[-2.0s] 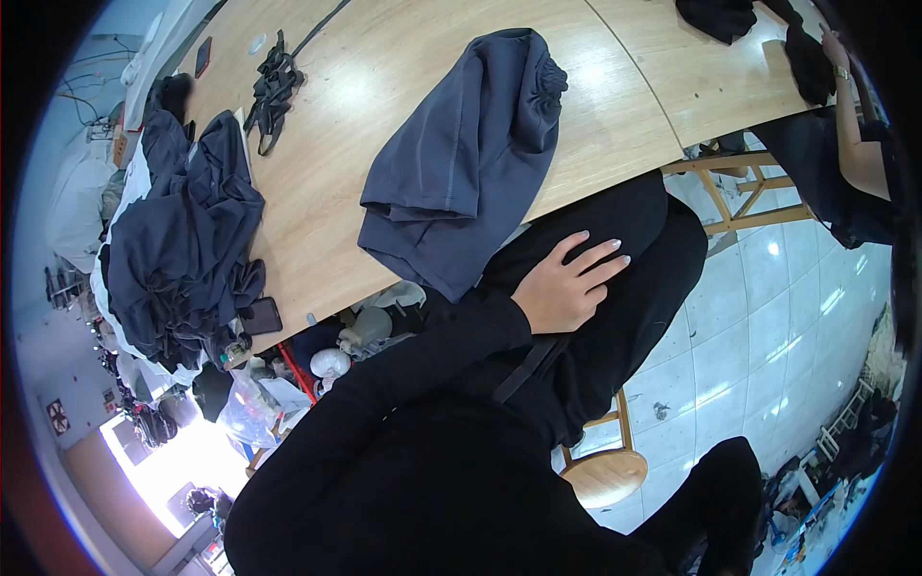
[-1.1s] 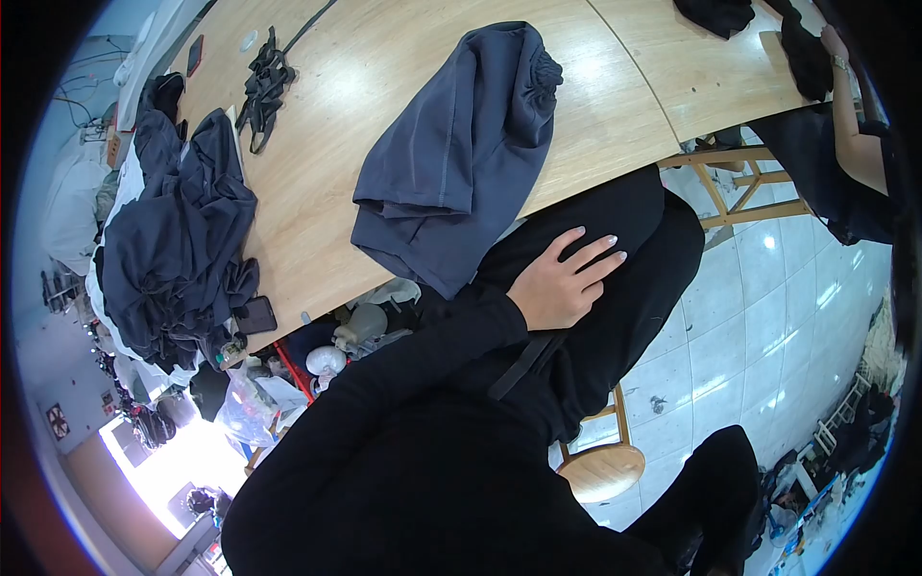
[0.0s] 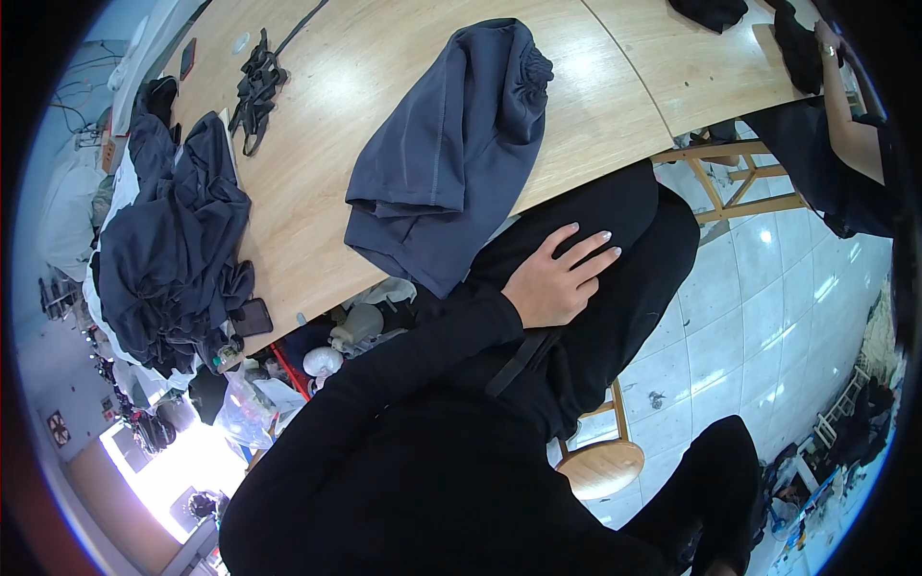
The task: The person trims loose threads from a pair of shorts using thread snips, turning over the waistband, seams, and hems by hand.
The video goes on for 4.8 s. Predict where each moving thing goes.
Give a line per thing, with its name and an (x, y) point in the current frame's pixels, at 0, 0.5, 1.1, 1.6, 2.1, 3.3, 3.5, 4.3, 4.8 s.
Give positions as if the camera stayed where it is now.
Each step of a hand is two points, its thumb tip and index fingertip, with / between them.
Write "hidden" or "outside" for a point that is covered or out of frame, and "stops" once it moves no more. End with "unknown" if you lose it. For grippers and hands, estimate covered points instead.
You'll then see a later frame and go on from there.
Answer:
dark gray shorts: (449, 156) (449, 156) (449, 156) (614, 249) (635, 264) (588, 288) (594, 293) (605, 296) (628, 235)
blue thread snips: hidden hidden (657, 300) (663, 314) (680, 386) (694, 345) (699, 354) (690, 338) (727, 302)
left hand: (588, 291)/(587, 283) (589, 291)/(588, 283) (464, 127)/(455, 112) (621, 283)/(620, 269) (642, 320)/(655, 293) (517, 216)/(520, 199) (531, 212)/(539, 188) (585, 258)/(605, 231) (613, 119)/(614, 84)
right hand: outside (776, 562)/(798, 550) (668, 295)/(652, 284) (659, 300)/(644, 296) (660, 344)/(675, 334) (681, 323)/(686, 321) (689, 326)/(700, 324) (686, 310)/(702, 303) (716, 286)/(733, 273)

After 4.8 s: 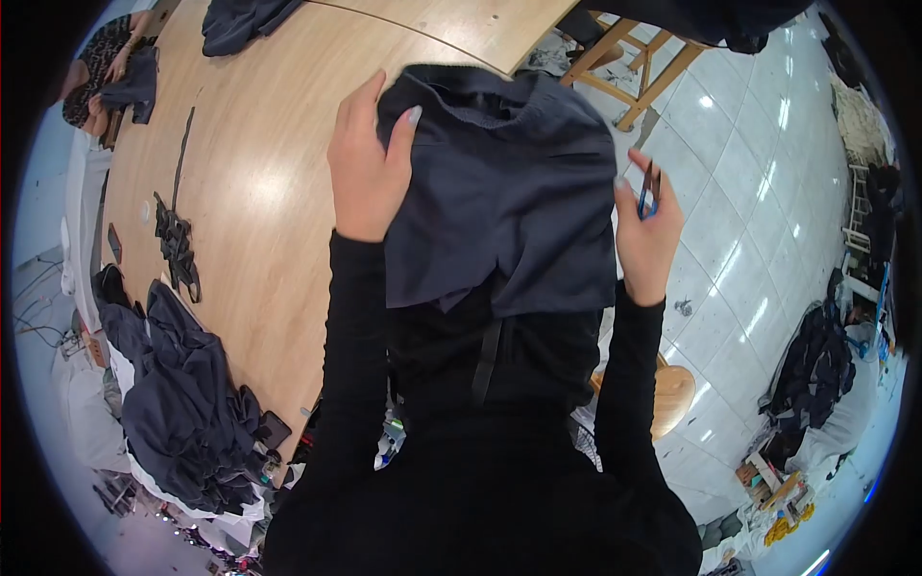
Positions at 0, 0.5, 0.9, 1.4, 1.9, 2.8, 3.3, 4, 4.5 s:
blue thread snips: (648, 193) (636, 254) (654, 280) (632, 294) (645, 283) (619, 324) (669, 303) (665, 280) (642, 272)
left hand: (405, 109)/(386, 80) (505, 301)/(499, 281) (501, 301)/(511, 273) (477, 276)/(477, 270) (526, 308)/(521, 272) (544, 297)/(541, 283) (525, 297)/(523, 288) (491, 270)/(487, 258) (458, 249)/(461, 270)
right hand: (626, 184)/(637, 160) (614, 240)/(619, 230) (630, 273)/(632, 260) (609, 293)/(608, 277) (619, 276)/(619, 263) (577, 305)/(587, 283) (649, 283)/(644, 292) (621, 276)/(627, 270) (618, 273)/(617, 256)

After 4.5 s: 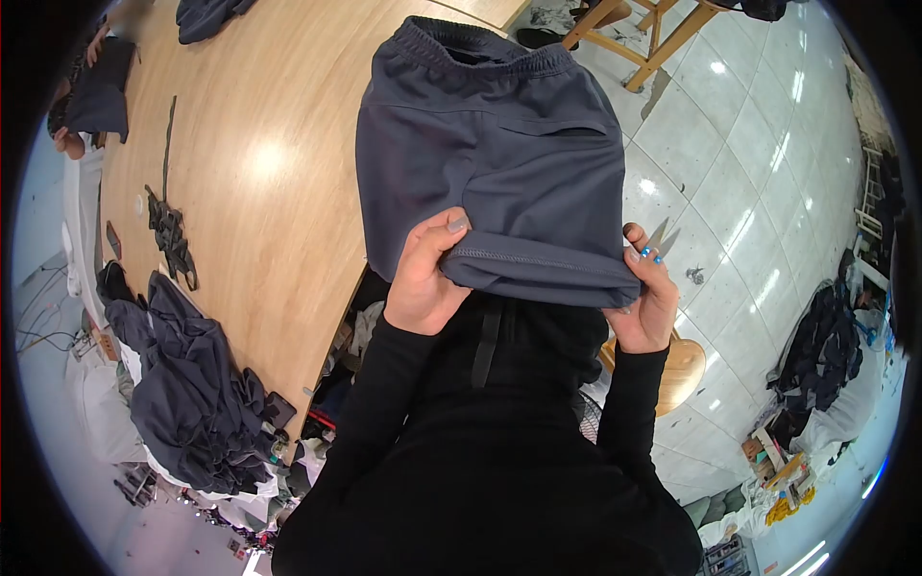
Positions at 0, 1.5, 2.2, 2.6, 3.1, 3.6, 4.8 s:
dark gray shorts: (490, 167) (488, 147) (496, 161) stops
blue thread snips: (655, 248) (644, 265) (644, 268) (652, 259) (642, 266) (612, 265) (626, 294)
left hand: (449, 223)/(453, 246) (437, 225)/(482, 181) (434, 207)/(434, 238) (437, 214)/(461, 184) (525, 241)/(493, 158) (512, 253)/(473, 193) (512, 220)/(501, 176)
right hand: (629, 248)/(629, 228) (660, 237)/(639, 200) (638, 251)/(616, 207) (626, 248)/(617, 223) (605, 248)/(600, 220) (578, 257)/(569, 246) (622, 259)/(609, 223)

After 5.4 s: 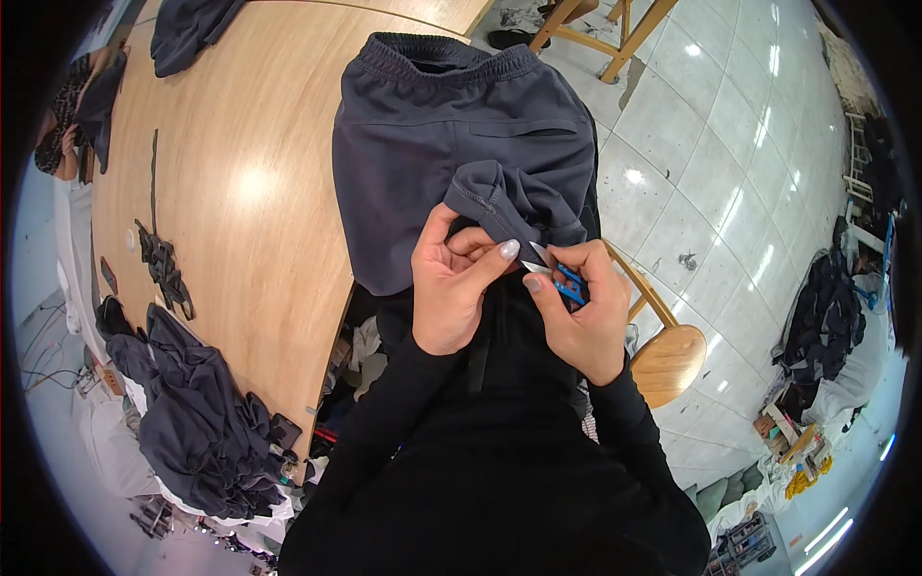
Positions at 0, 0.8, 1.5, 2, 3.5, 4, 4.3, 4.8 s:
right hand: (526, 277)/(556, 259) (532, 267)/(558, 263) (532, 268)/(560, 262) (531, 267)/(557, 259) (532, 263)/(554, 258) stops

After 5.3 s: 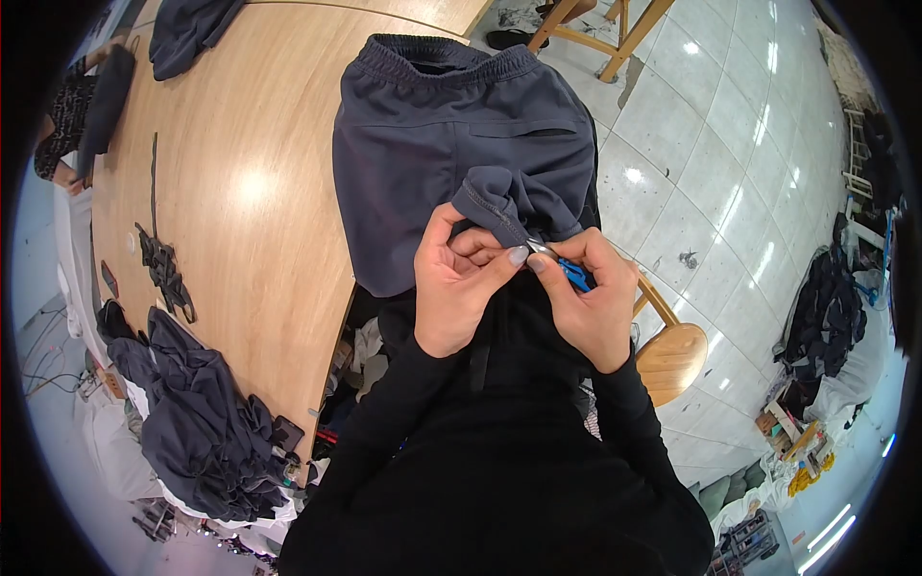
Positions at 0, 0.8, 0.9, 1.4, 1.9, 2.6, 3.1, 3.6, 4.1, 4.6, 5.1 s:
left hand: (516, 253)/(490, 206) (501, 242)/(488, 219) (502, 243)/(489, 220) (509, 252)/(493, 220) (511, 253)/(494, 221) (513, 255)/(495, 225) (505, 247)/(514, 233) stops

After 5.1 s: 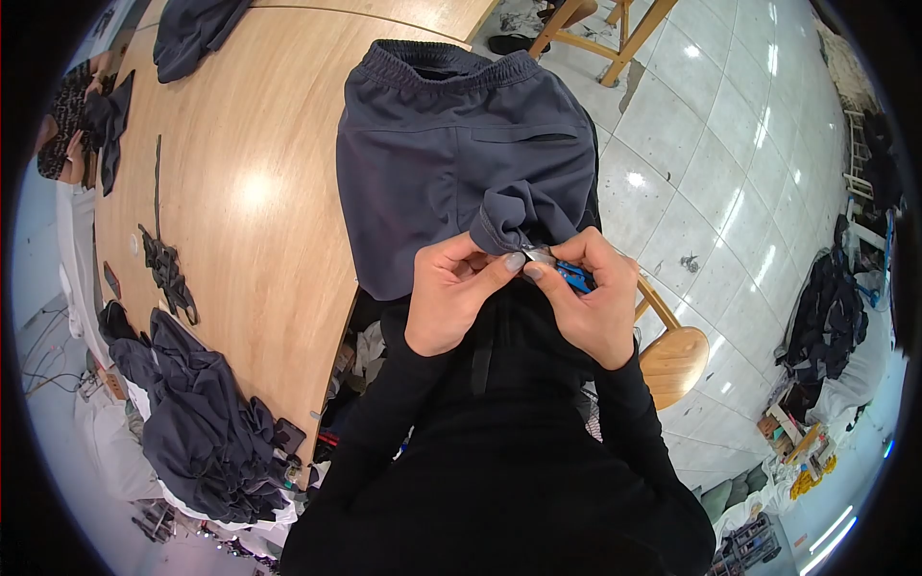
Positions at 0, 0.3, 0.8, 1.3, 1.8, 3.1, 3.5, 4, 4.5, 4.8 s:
blue thread snips: (563, 269) (566, 270) (608, 260) (643, 249) (570, 267) (561, 273) (578, 266) (594, 260) (631, 263) (638, 266)
left hand: (515, 259)/(521, 239) (508, 257)/(513, 238) (501, 251)/(512, 234) (499, 252)/(510, 236) (499, 251)/(511, 240) (511, 263)/(516, 247) (498, 283)/(507, 264) (487, 268)/(491, 248) (441, 268)/(447, 274) (427, 265)/(430, 275)
right hand: (528, 265)/(556, 260) (533, 264)/(556, 261) (566, 250)/(572, 233) (610, 226)/(610, 228) (546, 261)/(556, 247) (530, 267)/(547, 262) (574, 239)/(580, 235) (561, 265)/(574, 244) (586, 279)/(599, 247) (591, 285)/(606, 249)

